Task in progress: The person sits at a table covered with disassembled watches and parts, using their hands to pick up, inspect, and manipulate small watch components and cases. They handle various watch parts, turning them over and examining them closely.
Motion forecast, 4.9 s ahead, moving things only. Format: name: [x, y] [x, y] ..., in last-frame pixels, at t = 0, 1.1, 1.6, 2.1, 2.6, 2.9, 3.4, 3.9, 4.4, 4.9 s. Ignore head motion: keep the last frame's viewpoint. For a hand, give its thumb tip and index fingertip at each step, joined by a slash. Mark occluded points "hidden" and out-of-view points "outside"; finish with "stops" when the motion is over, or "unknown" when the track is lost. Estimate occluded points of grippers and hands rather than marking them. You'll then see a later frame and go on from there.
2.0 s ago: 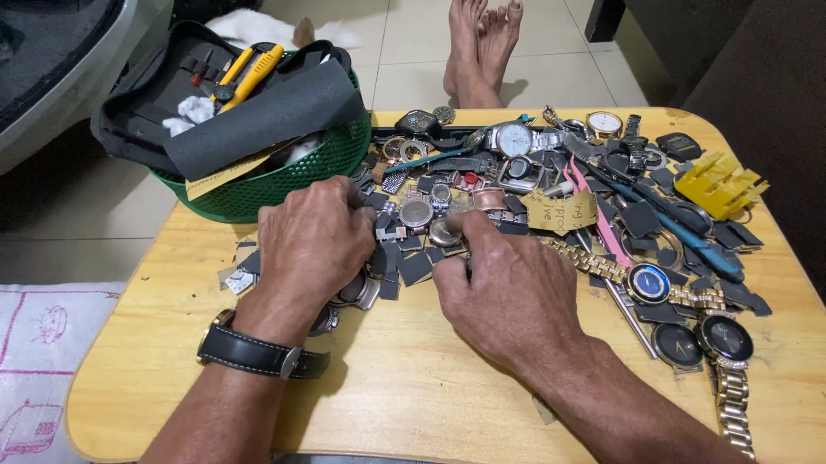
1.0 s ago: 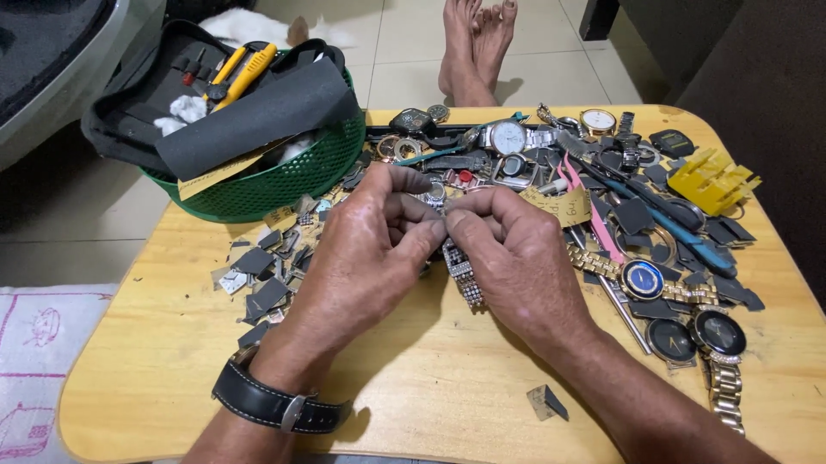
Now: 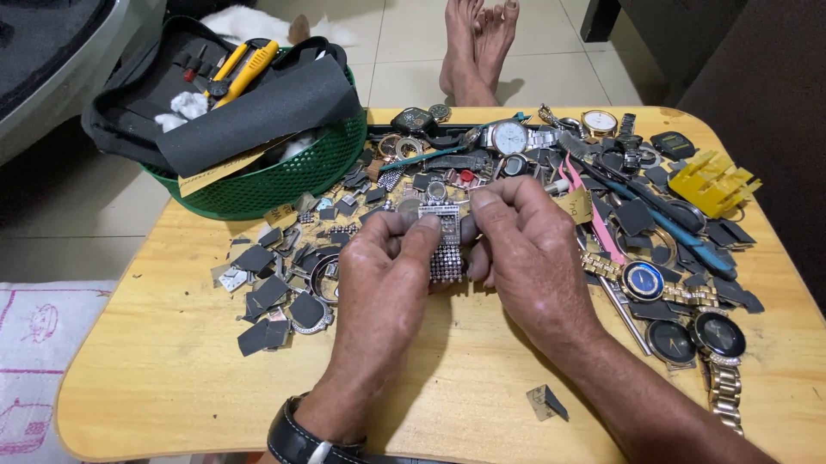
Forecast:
rectangular silver watch case with studded band: [443, 236] [457, 250] [458, 252] [460, 252] [463, 252] [464, 253] [459, 253] [459, 254] [480, 239] [481, 238]
round silver watch case with grey face: [409, 209] [409, 209] [409, 209] [409, 209] [417, 203] [418, 209] [418, 209] [418, 209] [406, 204] [363, 201]
large dark copper watch bezel: [330, 277] hidden hidden hidden hidden [381, 283] hidden hidden hidden hidden
left hand: [430, 230]/[436, 229] [435, 242]/[376, 190] [421, 247]/[348, 203] [449, 285]/[389, 229] [458, 296]/[417, 211] [425, 298]/[354, 237] [447, 289]/[390, 218] [449, 277]/[373, 225] [453, 265]/[422, 204] [424, 276]/[413, 242]
right hand: [479, 203]/[472, 209] [473, 212]/[472, 212] [471, 214]/[469, 214] [473, 214]/[469, 213] [476, 213]/[473, 209] [475, 212]/[476, 213] [473, 215]/[472, 213] [472, 215]/[471, 214] [501, 199]/[501, 199] [503, 198]/[501, 197]

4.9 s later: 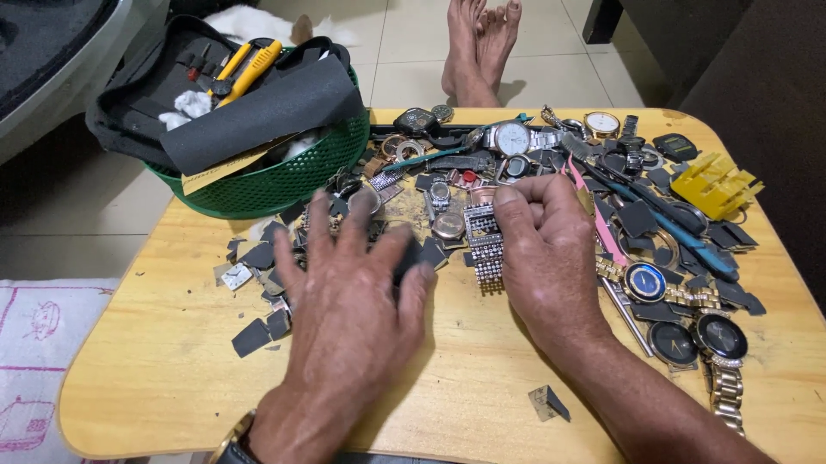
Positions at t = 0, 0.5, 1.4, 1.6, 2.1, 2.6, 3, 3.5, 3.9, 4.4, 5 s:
rectangular silver watch case with studded band: [483, 238] [481, 239] [439, 219] [433, 219] [420, 218] hidden hidden hidden hidden hidden hidden
small round watch case ring: hidden hidden hidden hidden [484, 232] [488, 232] [491, 231] [462, 208] [463, 213] [471, 218] [471, 220]
tan sandpaper scrap with lettering: [577, 208] [577, 208] [577, 208] [577, 208] [550, 205] [546, 200] [550, 205] [516, 235] [537, 237] [515, 230] hidden
pink tweezers: [600, 222] [600, 222] [600, 222] [600, 222] [600, 222] [600, 222] [600, 222] [600, 222] [600, 222] [572, 181] [572, 182]
left hand: [426, 276]/[415, 242] [420, 263]/[409, 247] [428, 211]/[412, 191] [425, 206]/[406, 170] [426, 231]/[421, 191] [474, 210]/[464, 200] [494, 231]/[482, 214] [469, 204]/[459, 195] [465, 211]/[460, 185] [472, 217]/[475, 194] [472, 220]/[479, 196]
right hand: [505, 199]/[503, 197] [501, 199]/[498, 199] [472, 219]/[471, 214] [473, 222]/[470, 193] [535, 251]/[532, 246] [541, 241]/[543, 236] [549, 248]/[543, 245] [518, 274]/[519, 269] [563, 255]/[560, 253] [537, 254]/[534, 249] [512, 254]/[507, 255]

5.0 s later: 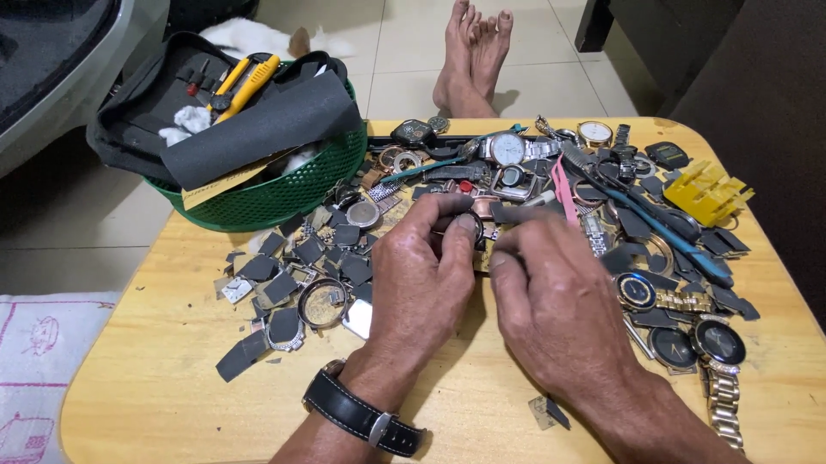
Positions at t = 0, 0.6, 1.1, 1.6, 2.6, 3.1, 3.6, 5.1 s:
small round watch case ring: [467, 228] [470, 230] [454, 216] [435, 204] [449, 239] [476, 243] [482, 246] [487, 239]
small folded sandpaper piece: hidden hidden hidden hidden [493, 240] [487, 238] [491, 237] [485, 225]
tan sandpaper scrap with lettering: hidden hidden hidden [458, 257] [524, 220] hidden hidden hidden
pink tweezers: [564, 191] [546, 187] [553, 189] stops
left hand: [468, 228]/[475, 204] [471, 229]/[480, 211] [456, 220]/[458, 197] [433, 206]/[433, 181] [450, 242]/[454, 217] [476, 250]/[479, 234] [481, 257]/[490, 259] [488, 265]/[493, 286]
right hand: [508, 261]/[503, 262] [510, 253]/[505, 254] [480, 277]/[474, 278] [479, 287]/[483, 293] [510, 252]/[506, 253] [498, 255]/[492, 239] [507, 248]/[495, 225] [490, 224]/[487, 219]

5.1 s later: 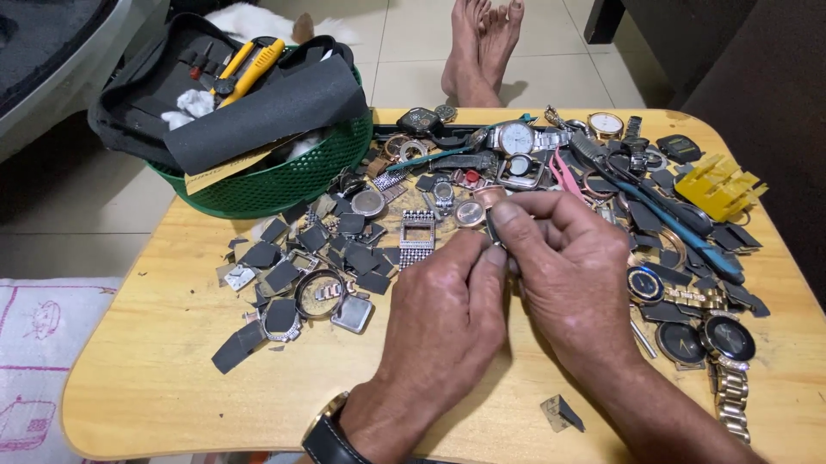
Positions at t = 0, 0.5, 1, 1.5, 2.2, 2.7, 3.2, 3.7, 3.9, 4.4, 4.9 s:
small folded sandpaper piece: [493, 217] [487, 232] [486, 234] [485, 235] [499, 219] [496, 215] [496, 228] [505, 212] [512, 218] [499, 215] [501, 213]
left hand: [495, 258]/[500, 279] [483, 254]/[495, 258] [488, 257]/[498, 264] [491, 261]/[503, 261] [499, 262]/[508, 269] [496, 265]/[506, 279] [500, 266]/[512, 271] [485, 257]/[501, 261] [490, 254]/[496, 276] [496, 255]/[507, 273] [497, 258]/[505, 278]
right hand: [499, 216]/[495, 211] [497, 239]/[497, 230] [499, 232]/[499, 224] [497, 237]/[497, 226] [510, 231]/[514, 215] [503, 236]/[503, 222] [509, 236]/[509, 220] [517, 220]/[520, 214] [524, 213]/[525, 209] [513, 217]/[514, 218] [509, 211]/[516, 210]

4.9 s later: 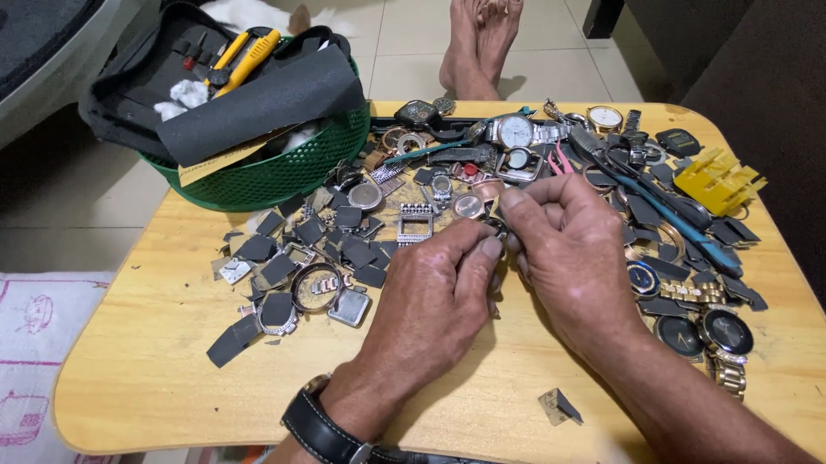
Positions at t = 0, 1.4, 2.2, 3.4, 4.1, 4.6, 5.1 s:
small round watch case ring: [494, 228] [488, 232] [488, 240] [468, 216] [467, 217] [480, 230] [473, 220]
small folded sandpaper piece: [499, 206] [486, 213] stops
left hand: [495, 251]/[503, 272] [480, 233]/[485, 244] [479, 241]/[485, 244] [456, 216]/[464, 200] [457, 223]/[469, 213] [468, 228]/[481, 223] [463, 224]/[473, 214]
right hand: [507, 204]/[514, 203] [500, 211]/[495, 190] [496, 213]/[490, 192] [491, 224]/[488, 202] [496, 215]/[492, 197] [501, 214]/[493, 202] [501, 213]/[489, 207]

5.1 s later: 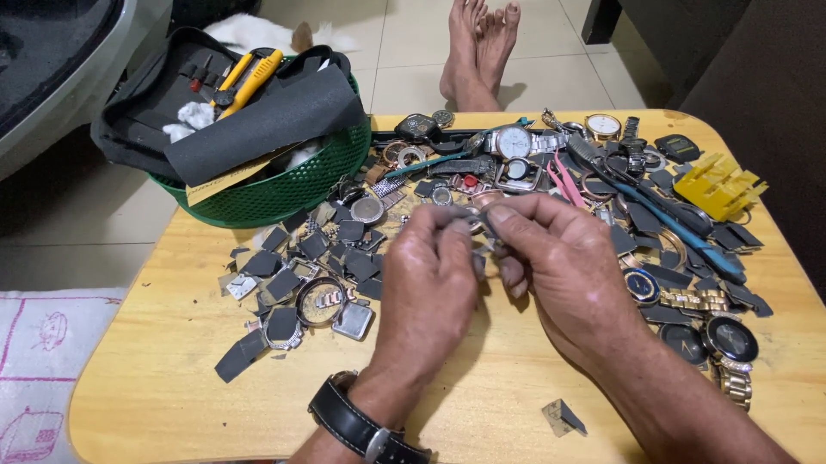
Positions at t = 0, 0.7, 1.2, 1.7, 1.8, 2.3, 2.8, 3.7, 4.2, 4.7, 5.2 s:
small round watch case ring: [475, 229] [491, 240] [497, 246] [489, 235] [481, 233] [504, 239] [487, 232] [475, 228] [469, 225] stops
small folded sandpaper piece: [488, 224] [498, 223] [493, 225] [499, 221] [491, 226] [506, 216] [499, 227] [485, 223] [480, 227] stops
left hand: [465, 234]/[475, 222] [482, 232]/[490, 219] [489, 239]/[495, 225] [479, 232]/[487, 223] [469, 225]/[479, 219] [491, 235]/[498, 222] [475, 228]/[483, 216] [465, 224]/[471, 215] [456, 224]/[457, 208] stops
right hand: [502, 221]/[491, 216] [511, 215]/[492, 199] [509, 218]/[497, 204] [511, 216]/[501, 199] [505, 223]/[495, 201] [519, 205]/[504, 194] [509, 217]/[499, 198] [496, 226]/[487, 236] [493, 233]/[484, 234] stops

